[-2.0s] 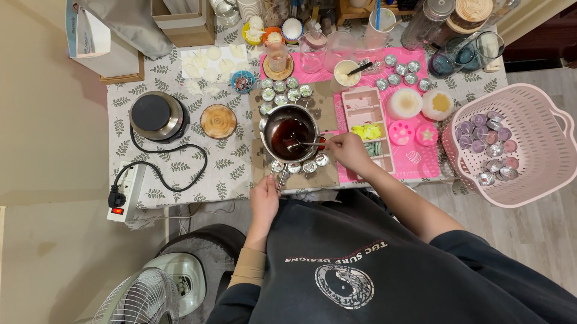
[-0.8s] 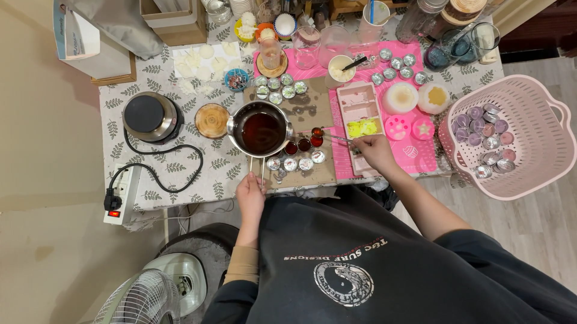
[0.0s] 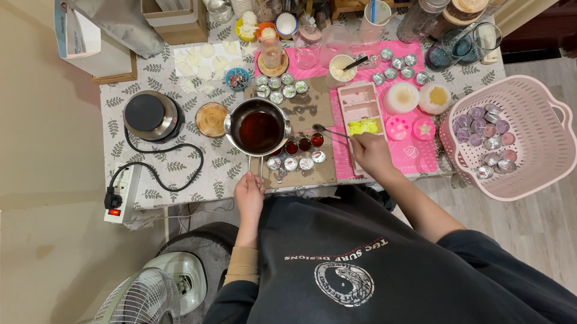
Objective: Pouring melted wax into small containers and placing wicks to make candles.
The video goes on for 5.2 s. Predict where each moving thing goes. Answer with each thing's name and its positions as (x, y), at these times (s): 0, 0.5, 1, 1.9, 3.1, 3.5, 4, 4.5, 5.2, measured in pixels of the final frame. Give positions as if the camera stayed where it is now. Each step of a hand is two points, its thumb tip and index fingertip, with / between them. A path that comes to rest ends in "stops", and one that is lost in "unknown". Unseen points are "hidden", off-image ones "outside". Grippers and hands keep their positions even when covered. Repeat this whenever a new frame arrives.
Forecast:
steel melting pot with wire handle: (257, 128) (273, 128) (280, 129) (265, 127) (253, 128) (233, 128) (158, 138) (124, 121) (112, 114)
small metal spoon: (332, 131) (297, 131) (297, 140) (327, 127) (336, 127) (284, 115) (171, 126) (217, 71) (258, 51)
left hand: (249, 172)/(260, 182) (261, 171)/(270, 182) (265, 172)/(272, 183) (253, 171)/(264, 183) (245, 171)/(258, 183) (230, 175)/(244, 185) (175, 182)/(190, 189) (143, 166)/(158, 175) (133, 161)/(151, 169)
right hand: (351, 139)/(353, 140) (317, 133)/(319, 134) (321, 137)/(320, 138) (354, 132)/(351, 137) (359, 134)/(356, 138) (314, 117)/(312, 122) (208, 121)/(212, 119) (256, 79)/(254, 86) (279, 48)/(286, 54)

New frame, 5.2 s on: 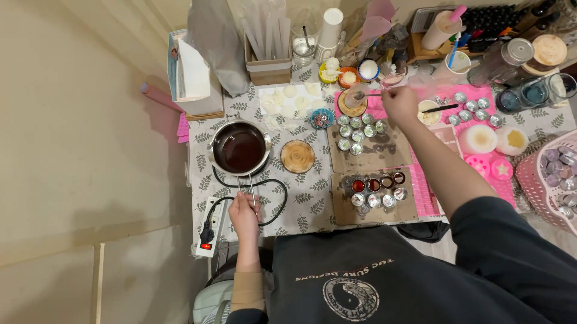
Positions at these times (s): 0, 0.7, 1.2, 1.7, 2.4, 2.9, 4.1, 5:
steel melting pot with wire handle: (239, 148) (235, 150) (219, 146) stops
small metal spoon: (370, 95) (356, 97) (345, 94) stops
clear plastic box of wicks: (441, 99) (441, 99) (441, 99) (441, 99) (442, 104) (487, 111) (394, 190) (303, 219)
left hand: (239, 191)/(254, 200) (230, 190)/(245, 196) (248, 194)/(240, 192) (321, 196)/(315, 190) (356, 183)/(350, 176) (401, 167)/(397, 162) (375, 195)/(380, 183) (288, 243)/(295, 220)
right hand: (382, 91)/(386, 96) (364, 93)/(373, 101) (477, 101)/(471, 103) (449, 106)/(456, 106) (458, 110)/(462, 112) (505, 122)/(510, 126) (425, 190)/(412, 184) (361, 175)/(359, 172)

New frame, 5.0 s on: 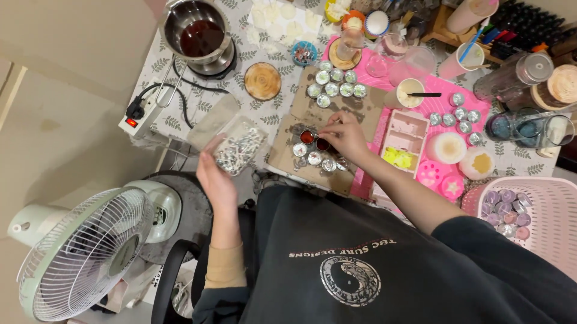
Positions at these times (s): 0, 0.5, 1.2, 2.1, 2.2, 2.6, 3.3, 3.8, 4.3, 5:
clear plastic box of wicks: (233, 141) (206, 153) (204, 150) (206, 151) (206, 151) (201, 152) stops
short white wick with metal tab: (315, 134) (303, 135) (302, 135) hidden hidden hidden hidden hidden hidden hidden
left hand: (202, 152)/(225, 138) (179, 170)/(195, 151) (180, 165)/(197, 148) (181, 166)/(198, 148) (181, 167)/(197, 150) stops
right hand: (322, 137)/(321, 132) (309, 138)/(306, 133) stops

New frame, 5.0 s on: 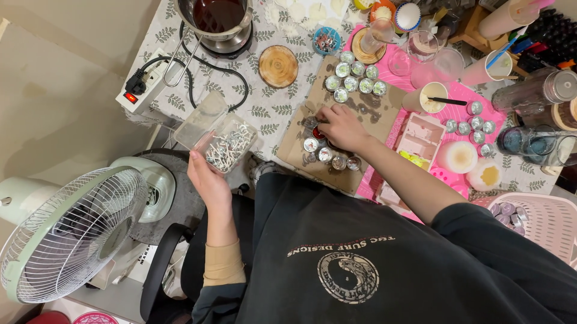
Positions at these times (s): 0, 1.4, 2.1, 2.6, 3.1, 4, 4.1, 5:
clear plastic box of wicks: (221, 139) (223, 137) (228, 134) (282, 134) (329, 141) (330, 123) (329, 120) (319, 102)
short white wick with metal tab: hidden (319, 132) (331, 139) stops
short white wick with metal tab: hidden hidden hidden hidden hidden (361, 125) (370, 131) (357, 151)
left hand: (191, 151)/(209, 133) (191, 149)/(213, 131) (197, 146)/(216, 130) (251, 133)/(272, 125) (305, 125)/(322, 125) (314, 100)/(330, 110) (312, 98)/(328, 110) (300, 83)/(315, 91)
right hand: (326, 135)/(323, 132) (322, 133)/(321, 129) (333, 120)/(334, 115) (353, 120)/(353, 110) (347, 139)/(351, 128) (360, 132)/(366, 124) (370, 137)/(378, 130) (356, 157)/(359, 154)

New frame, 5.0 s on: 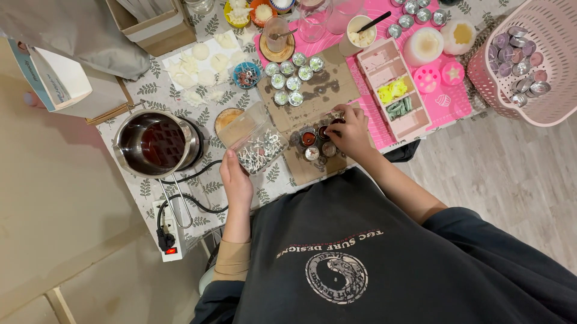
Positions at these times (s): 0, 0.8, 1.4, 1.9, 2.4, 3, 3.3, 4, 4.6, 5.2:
clear plastic box of wicks: (256, 143) (255, 143) (275, 147) (301, 150) (331, 145) (320, 143) (288, 145) (279, 150) (278, 148) (318, 146)
short white wick with metal tab: hidden hidden hidden hidden hidden (379, 125) (351, 126) (339, 126) stops
left hand: (228, 150)/(245, 138) (229, 149)/(246, 138) (246, 149)/(266, 140) (271, 150)/(287, 141) (301, 144)/(315, 136) (292, 147)/(307, 138) (263, 156)/(275, 141) (254, 163)/(267, 147) (254, 161)/(267, 146) (289, 152)/(302, 142)
right hand: (329, 135)/(329, 131) (333, 134)/(331, 128) (322, 133)/(320, 124) (320, 154)/(317, 146) (350, 142)/(353, 135) (375, 125)/(375, 118) (351, 125)/(351, 121) (340, 127)/(340, 123) (341, 122)/(341, 117) (350, 128)/(348, 118)

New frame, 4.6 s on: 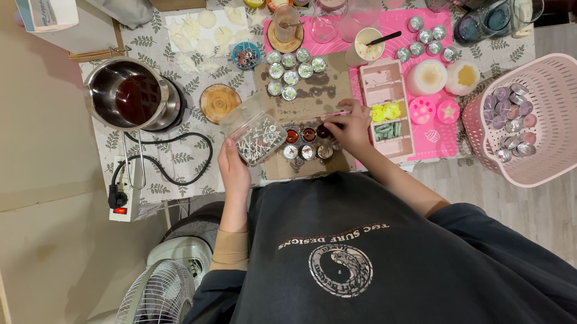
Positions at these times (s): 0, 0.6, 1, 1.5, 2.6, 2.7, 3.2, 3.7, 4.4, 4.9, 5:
clear plastic box of wicks: (256, 133) (295, 141) (317, 143) (321, 141) (273, 135) (272, 135) (272, 136) (273, 135) (326, 133) (380, 110) (405, 83)
left hand: (229, 139)/(247, 129) (265, 139)/(282, 134) (291, 136)/(306, 131) (297, 137)/(310, 132) (245, 137)/(262, 129) (244, 139)/(260, 130) (243, 138)/(259, 131) (245, 137)/(262, 130) (294, 123)/(313, 120) (329, 114)/(341, 104) (321, 107)/(333, 100)
right hand: (327, 127)/(329, 122) (327, 130)/(327, 119) (337, 138)/(336, 131) (341, 144)/(341, 136) (339, 129)/(340, 124) (338, 128)/(339, 124) (336, 129)/(336, 124) (345, 127)/(344, 120) (362, 104)/(353, 89) (407, 102)/(401, 105) (436, 81)/(429, 84)

